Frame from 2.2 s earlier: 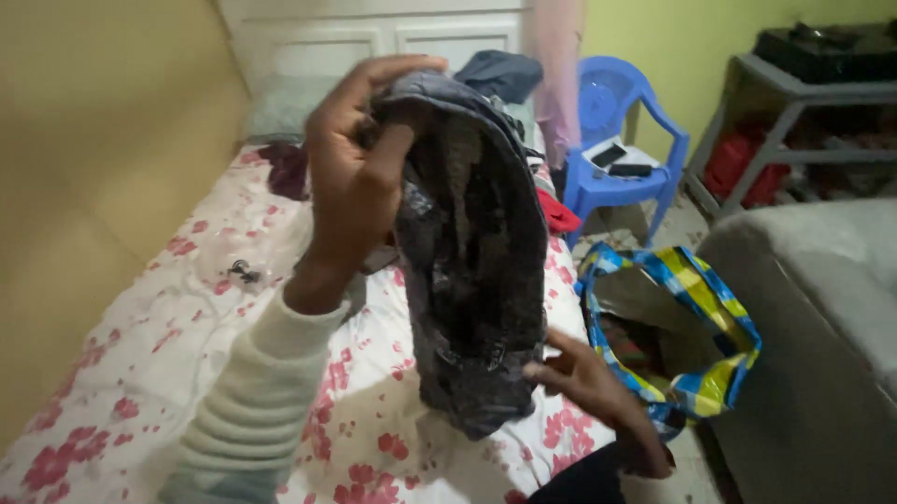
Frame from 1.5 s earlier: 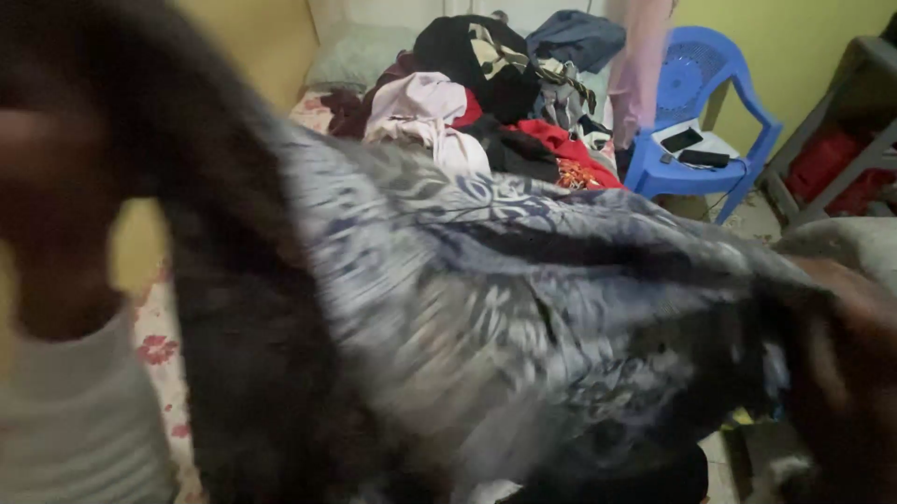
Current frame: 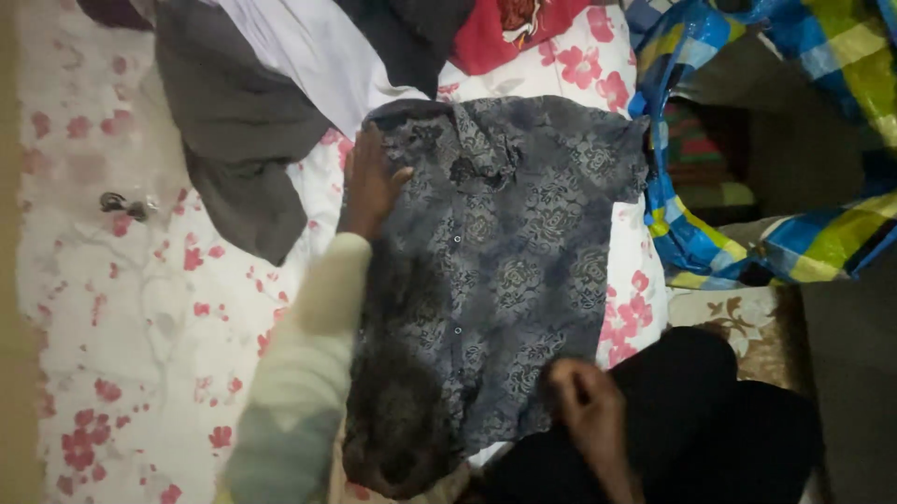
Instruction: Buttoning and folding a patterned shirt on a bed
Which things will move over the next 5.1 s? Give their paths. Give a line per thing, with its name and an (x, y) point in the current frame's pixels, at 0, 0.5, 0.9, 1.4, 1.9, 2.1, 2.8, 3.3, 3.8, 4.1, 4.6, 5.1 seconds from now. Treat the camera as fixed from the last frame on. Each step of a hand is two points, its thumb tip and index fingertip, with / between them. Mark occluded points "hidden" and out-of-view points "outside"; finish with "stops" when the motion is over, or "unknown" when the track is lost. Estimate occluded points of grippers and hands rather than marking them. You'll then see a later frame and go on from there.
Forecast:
dark grey patterned shirt: (484, 273) (479, 271) (488, 265) (490, 288) (471, 276) (473, 266) (477, 267) (481, 295) (473, 299) (475, 314) (482, 317) (481, 322)
left hand: (412, 166)/(375, 125) (403, 345)/(403, 363) (393, 450)/(380, 411) (343, 450)/(292, 437) (352, 435)/(308, 422) (348, 430)/(313, 411) (354, 439)/(317, 416) (320, 452)/(329, 445) (343, 490)/(330, 488) (440, 486)/(432, 479) (458, 446)/(447, 446) (501, 485)/(498, 483)
right hand: (561, 376)/(557, 372) (540, 408)/(563, 411) (565, 388)/(562, 392) (644, 409)/(639, 402) (578, 364)/(574, 361) (552, 355)/(561, 362) (616, 358)/(614, 353) (655, 412)/(657, 394) (646, 420)/(642, 395) (563, 457)/(566, 443) (517, 444)/(518, 437) (535, 456)/(539, 444)

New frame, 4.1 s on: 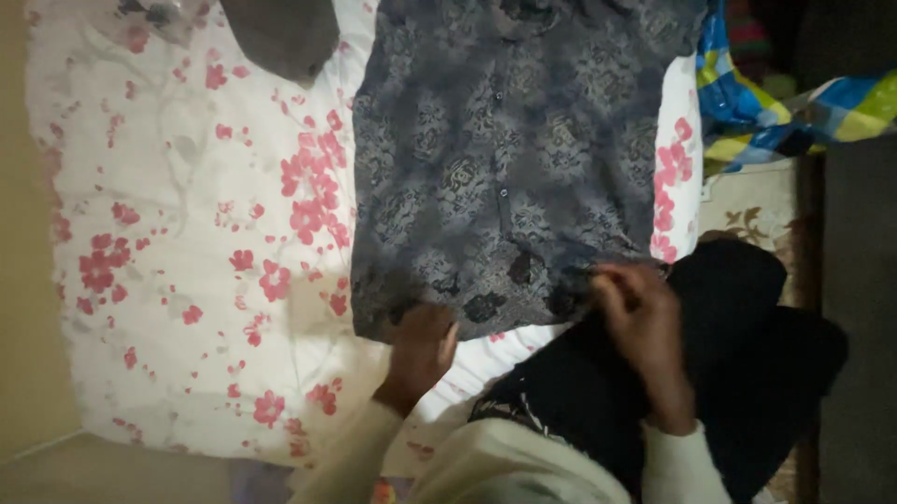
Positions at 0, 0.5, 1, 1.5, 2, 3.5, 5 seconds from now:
left hand: (457, 328)/(450, 321) (481, 284)/(470, 284) (522, 318)/(519, 315) (519, 332)/(513, 332) (397, 313)/(391, 298) (347, 315)/(368, 304) (360, 312)/(349, 312)
right hand: (590, 282)/(595, 269) (540, 286)/(541, 281) (559, 291)/(563, 281) (506, 327)/(508, 317) (655, 299)/(669, 282) (638, 297)/(650, 287) (654, 296)/(650, 290)

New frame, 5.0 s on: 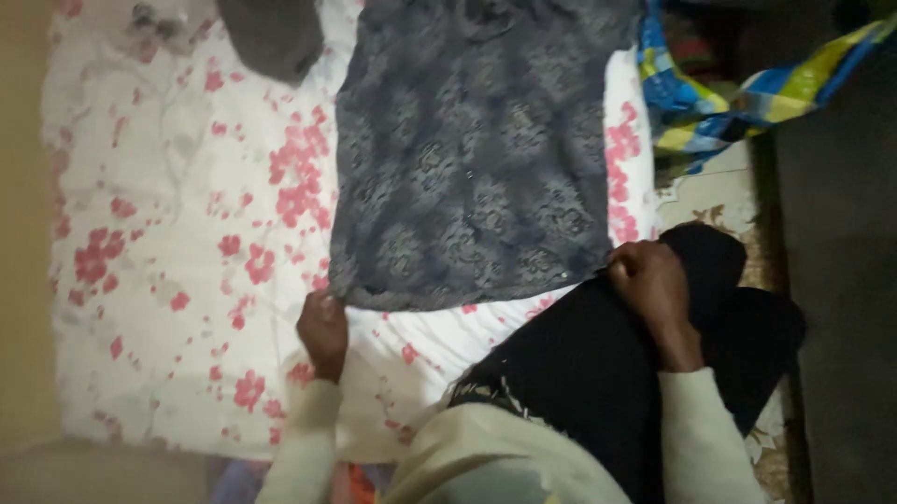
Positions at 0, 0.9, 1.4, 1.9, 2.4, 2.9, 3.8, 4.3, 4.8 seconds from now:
dark grey patterned shirt: (476, 140) (468, 157) (466, 160) (473, 161) (482, 150) (484, 154) (485, 143) (481, 168) (474, 137)
left hand: (340, 293)/(329, 293) (322, 346)/(324, 350) (343, 326)/(338, 330) (460, 92)/(461, 74) (499, 17)/(468, 26) (464, 10)/(465, 6) outside (449, 71)/(442, 52) (462, 57)/(451, 56)
right hand: (613, 264)/(609, 259) (610, 267)/(612, 277) (594, 270)/(593, 271) (584, 228)/(586, 230) (587, 213)/(584, 220) (588, 211)/(585, 216) (587, 213)/(585, 218) (593, 227)/(594, 231) (559, 159)/(559, 166)

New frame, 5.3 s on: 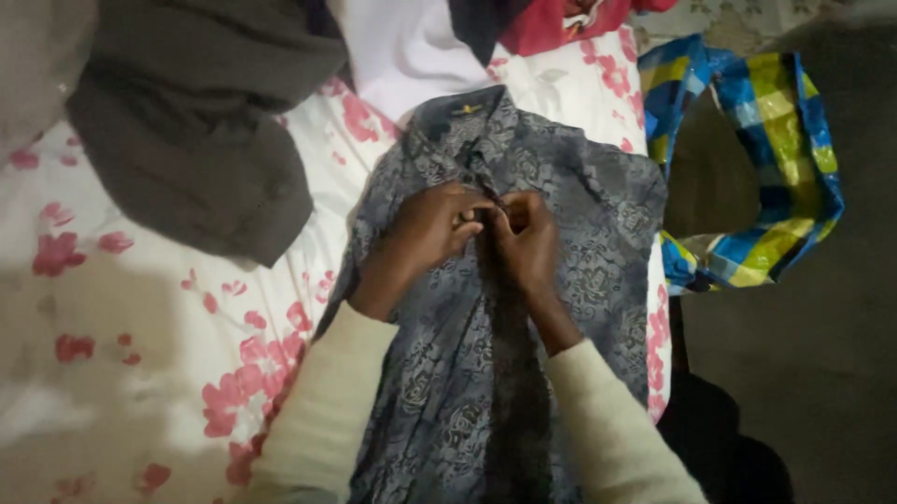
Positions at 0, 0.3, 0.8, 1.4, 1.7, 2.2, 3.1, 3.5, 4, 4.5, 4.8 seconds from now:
dark grey patterned shirt: (484, 329) (490, 317) (501, 320) (503, 317) (503, 312) (493, 320) (505, 315) (499, 315) (497, 318) stops
left hand: (482, 228)/(492, 206) (481, 220)/(484, 215) (502, 211)/(500, 207) (497, 212)/(496, 209) (501, 214)/(501, 213) (498, 218)/(505, 203) (502, 218)/(496, 219) (490, 217)/(488, 214) stops
right hand: (488, 210)/(502, 203) (507, 213)/(510, 209) (496, 221)/(502, 212) (500, 220)/(503, 211) (501, 227)/(502, 218) (496, 234)/(502, 223) (500, 225)/(506, 217) (486, 230)/(490, 225) (503, 229)/(496, 227) (492, 228)/(492, 199) (491, 228)/(501, 195)

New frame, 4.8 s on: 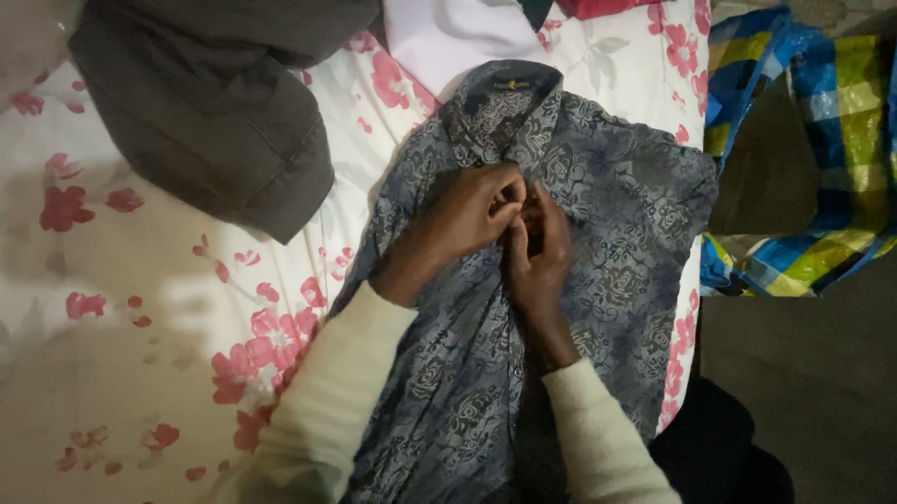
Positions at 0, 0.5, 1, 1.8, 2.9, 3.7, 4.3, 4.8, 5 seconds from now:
dark grey patterned shirt: (507, 308) (511, 313) (523, 299) (533, 341) (544, 350) (547, 347) (526, 342) (553, 368) (524, 348)
plain olive-grey garment: (210, 77) (162, 57) outside outside stops
left hand: (521, 210)/(519, 199) (330, 152)/(199, 70) (326, 83)/(163, 27) (363, 303)/(349, 272) (511, 328)/(502, 316) (479, 303)/(437, 223) (432, 313)/(400, 274) (386, 255)/(378, 250) (262, 188)/(260, 178)
right hand: (519, 216)/(535, 180) (523, 215)/(525, 199) (531, 231)/(530, 214) (562, 247)/(554, 230) (587, 361)/(582, 341) (603, 356)/(592, 343) (592, 341)/(584, 331) (603, 352)/(592, 342) (591, 344)/(581, 336)

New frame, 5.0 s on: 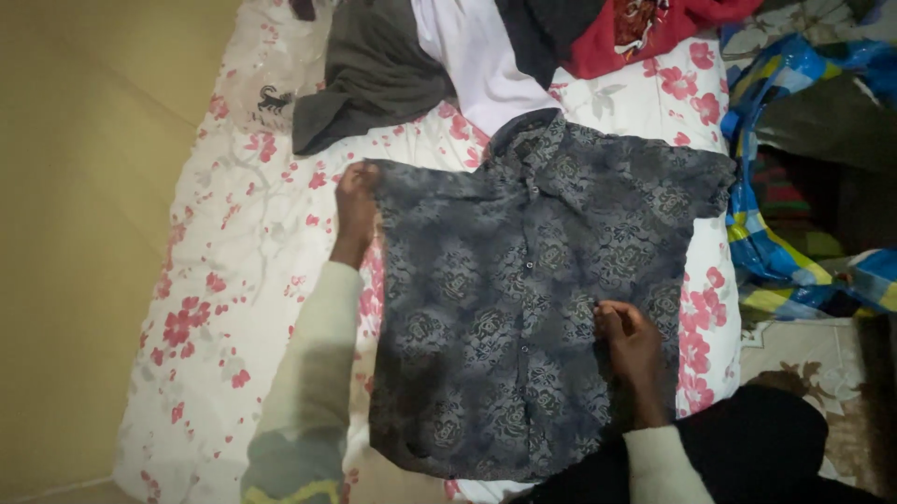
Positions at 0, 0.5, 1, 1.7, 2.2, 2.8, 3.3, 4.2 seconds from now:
left hand: (373, 166)/(374, 164) (315, 232)/(320, 221) (378, 201)/(391, 228) (410, 195)/(396, 211) (375, 141)/(371, 150) (421, 132)/(412, 139) (480, 125)/(476, 127) (326, 194)/(341, 217)
right hand: (603, 311)/(597, 306) (608, 313)/(601, 309) (610, 312)/(604, 309) (611, 310)/(605, 307) (618, 310)/(610, 305) (625, 306)/(621, 302) (618, 307)/(613, 302) (622, 312)/(624, 307)

